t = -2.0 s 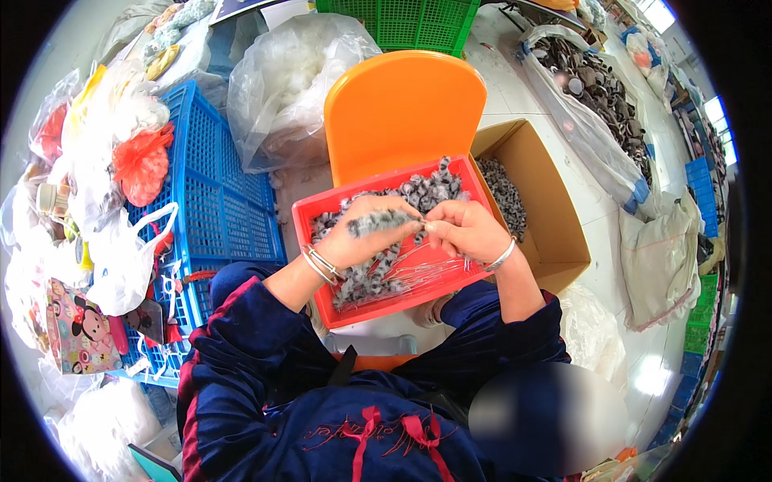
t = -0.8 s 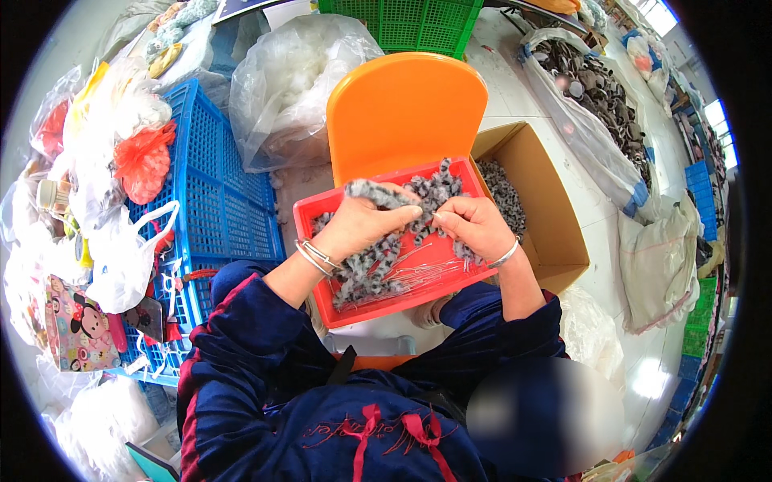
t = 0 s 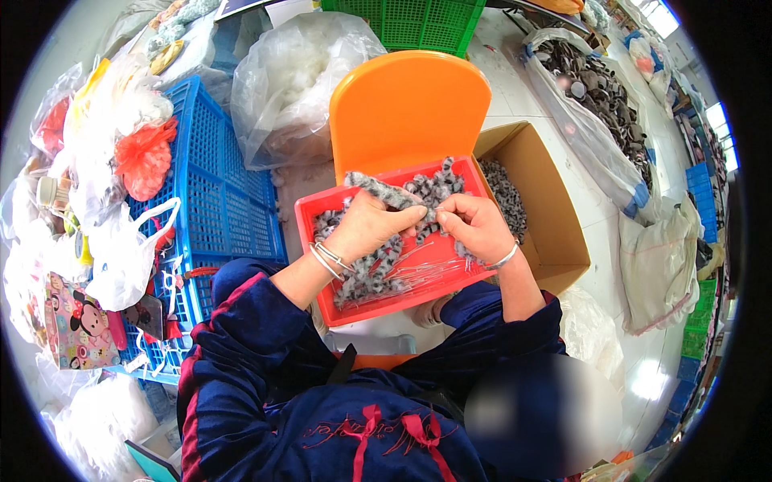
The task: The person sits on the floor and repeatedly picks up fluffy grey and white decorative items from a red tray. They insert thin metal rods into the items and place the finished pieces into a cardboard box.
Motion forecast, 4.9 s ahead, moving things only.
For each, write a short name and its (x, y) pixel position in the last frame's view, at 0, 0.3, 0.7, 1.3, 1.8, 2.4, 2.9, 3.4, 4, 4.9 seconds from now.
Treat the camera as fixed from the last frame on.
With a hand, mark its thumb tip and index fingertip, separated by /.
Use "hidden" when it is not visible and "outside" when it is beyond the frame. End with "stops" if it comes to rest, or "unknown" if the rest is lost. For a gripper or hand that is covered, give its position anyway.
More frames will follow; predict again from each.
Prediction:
grey striped fluffy tail: hidden hidden hidden hidden hidden hidden hidden (416, 192) (430, 218) (410, 183)
left hand: (422, 213)/(418, 216) (421, 212)/(416, 212) (421, 198)/(422, 209) (426, 192)/(434, 197) (434, 200)/(436, 212) (427, 239)/(418, 235) (407, 240)/(398, 240) (415, 234)/(411, 238) (411, 253)/(390, 261) (394, 190)/(395, 193)
right hand: (439, 217)/(440, 222) (432, 217)/(436, 223) (444, 194)/(435, 215) (442, 193)/(430, 216) (453, 189)/(445, 210) (442, 235)/(442, 230) (436, 250)/(437, 249) (435, 261)/(438, 257) (438, 212)/(436, 210) (445, 194)/(442, 195)

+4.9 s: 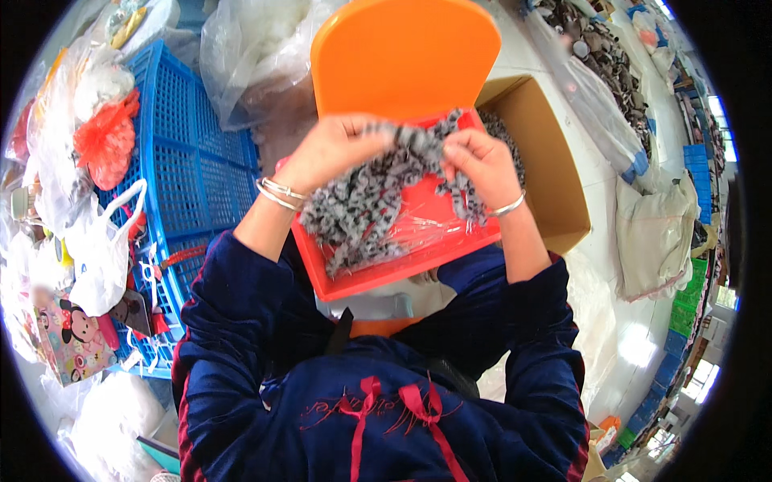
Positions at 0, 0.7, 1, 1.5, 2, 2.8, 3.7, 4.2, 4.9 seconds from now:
grey striped fluffy tail: (408, 137) (373, 116) (389, 136) (383, 150) (374, 152) (373, 155) (372, 150) (370, 141) (378, 141)
thin metal rod: hidden hidden (415, 202) (441, 146) (427, 167) (421, 171) (422, 173) (425, 167) hidden
left hand: (390, 146)/(390, 149) (408, 145)/(401, 159) (408, 170)/(397, 172) (410, 177)/(414, 186) (406, 176)/(408, 169) (407, 176)/(409, 171) (409, 170)/(409, 170) (410, 161)/(410, 165) (423, 161)/(421, 169)
right hand: (447, 150)/(443, 151) (426, 200)/(426, 200) (435, 194)/(436, 192) (450, 148)/(448, 150) (436, 172)/(437, 169) (432, 178)/(433, 178) (427, 177)/(429, 185) (436, 176)/(439, 185) (437, 169)/(437, 177)

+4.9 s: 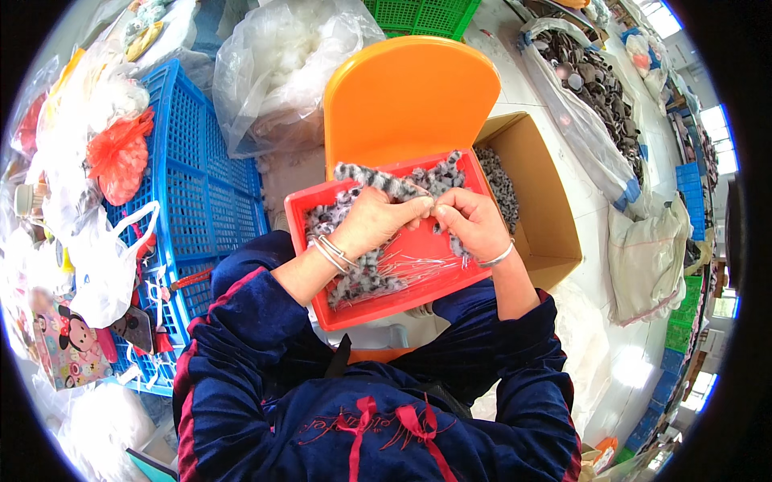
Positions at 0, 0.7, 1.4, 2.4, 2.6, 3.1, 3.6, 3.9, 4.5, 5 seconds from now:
grey striped fluffy tail: (382, 182) (408, 219) (388, 186) (512, 177) hidden hidden hidden hidden hidden hidden
grey striped fluffy tail: hidden hidden hidden hidden hidden hidden (420, 199) (415, 212) (407, 231) (413, 222)
thin metal rod: hidden hidden hidden hidden hidden (404, 256) (441, 212) (435, 212) (421, 212) (448, 203)
left hand: (425, 202)/(422, 209) (429, 212)/(425, 206) (432, 195)/(436, 205) (395, 218)/(390, 216) (393, 246)/(384, 240) (388, 241)/(382, 234) (409, 228)/(404, 238) (416, 231)/(408, 243) (422, 222)/(426, 216) (417, 212)/(425, 215)
right hand: (437, 209)/(436, 217) (436, 205)/(438, 217) (446, 195)/(435, 215) (519, 191)/(521, 201) (425, 247)/(430, 244) (420, 254)/(422, 250) (458, 220)/(454, 223) (456, 194)/(454, 201) (422, 224)/(417, 220) (468, 185)/(458, 190)

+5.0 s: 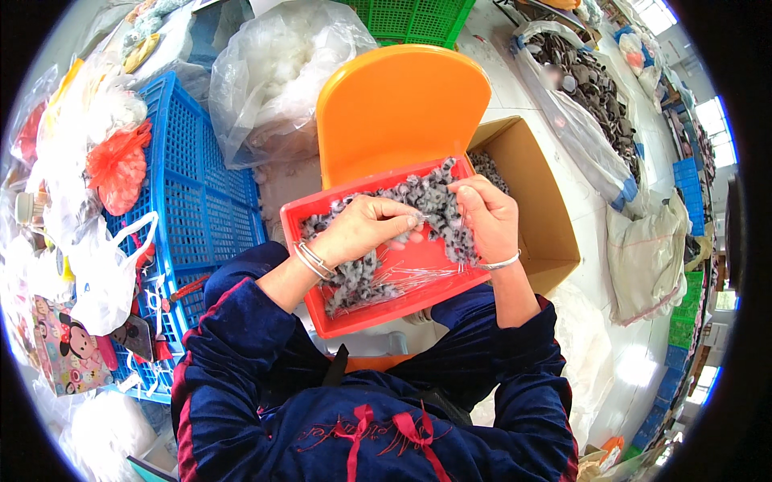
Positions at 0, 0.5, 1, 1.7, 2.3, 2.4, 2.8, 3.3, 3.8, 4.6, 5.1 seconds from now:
thin metal rod: (442, 210) (473, 194) (471, 195) (471, 200) (470, 202) (469, 203) (466, 206) (463, 196) (437, 206) (421, 207) (422, 211)
left hand: (411, 219)/(419, 222) (412, 209)/(424, 208) (411, 208)/(422, 208) (408, 207)/(418, 205) (407, 208)/(419, 208) (408, 208)/(418, 207) (407, 209)/(418, 206) (406, 221)/(415, 221) (407, 226)/(414, 226) (405, 219)/(405, 229) (404, 223)/(398, 232)
right hand: (461, 191)/(451, 196) (473, 194)/(469, 195) (466, 197)/(464, 197) (469, 199)/(465, 199) (465, 203)/(461, 202) (465, 204)/(461, 202) (453, 208)/(460, 206) (452, 197)/(446, 201) (452, 197)/(449, 196) (431, 210)/(428, 206) (429, 216)/(428, 216)

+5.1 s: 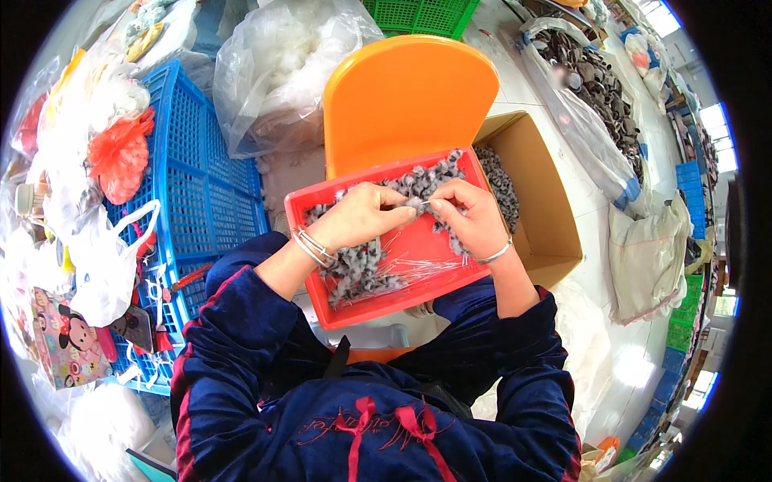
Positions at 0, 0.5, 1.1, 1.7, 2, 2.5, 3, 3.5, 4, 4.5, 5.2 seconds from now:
grey striped fluffy tail: (414, 208) (411, 217) (415, 205) (415, 205) (408, 216) (487, 177) (519, 192) stops
grey striped fluffy tail: hidden hidden hidden hidden hidden hidden hidden (416, 203) (417, 184) (397, 245) (390, 175)
left hand: (409, 214)/(403, 223) (409, 209)/(403, 214) (412, 203)/(401, 214) (414, 205)/(405, 217) (418, 205)/(406, 216) (413, 203)/(410, 206) (404, 219)/(400, 213) (404, 208)/(394, 202) (395, 194)/(391, 194) (375, 236)/(383, 232) (408, 201)/(416, 200)
right hand: (434, 207)/(433, 207) (424, 207)/(430, 209) (442, 177)/(426, 188) (430, 185)/(416, 192) (426, 187)/(416, 193) (521, 159)/(518, 153) (408, 245)/(414, 236) (399, 240)/(397, 235) (415, 234)/(413, 234) (432, 199)/(431, 200) (425, 201)/(420, 210)

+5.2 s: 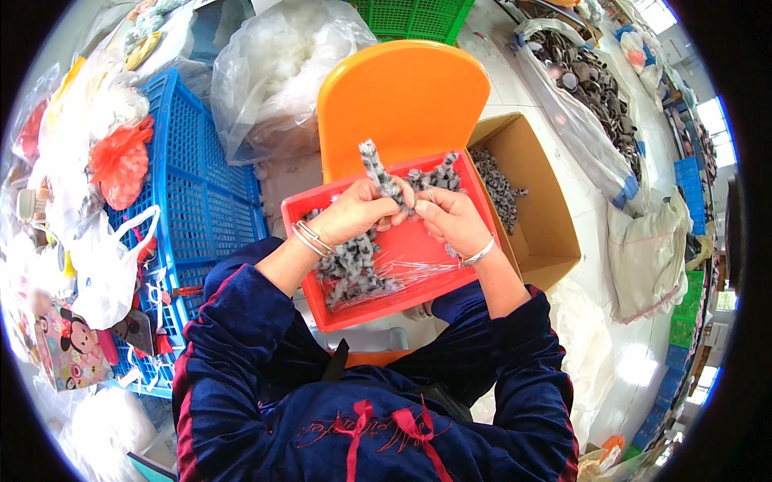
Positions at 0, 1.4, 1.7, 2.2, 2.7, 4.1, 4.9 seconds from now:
grey striped fluffy tail: (384, 178) (372, 194) (379, 201) (360, 172) (363, 175) (371, 185) (375, 186)
thin metal rod: (411, 210) (418, 204) (415, 212) (420, 192) (421, 199) hidden hidden
left hand: (402, 204)/(409, 203) (406, 206)/(406, 203) (408, 210)/(410, 211) (392, 185)/(393, 189) (403, 190)/(403, 191) (392, 167)/(420, 185) (406, 171)/(425, 185)
right hand: (419, 203)/(414, 212) (431, 210)/(433, 207) (424, 213)/(426, 212) (445, 206)/(448, 209) (434, 211)/(433, 210) (433, 187)/(417, 206) (424, 195)/(409, 204)

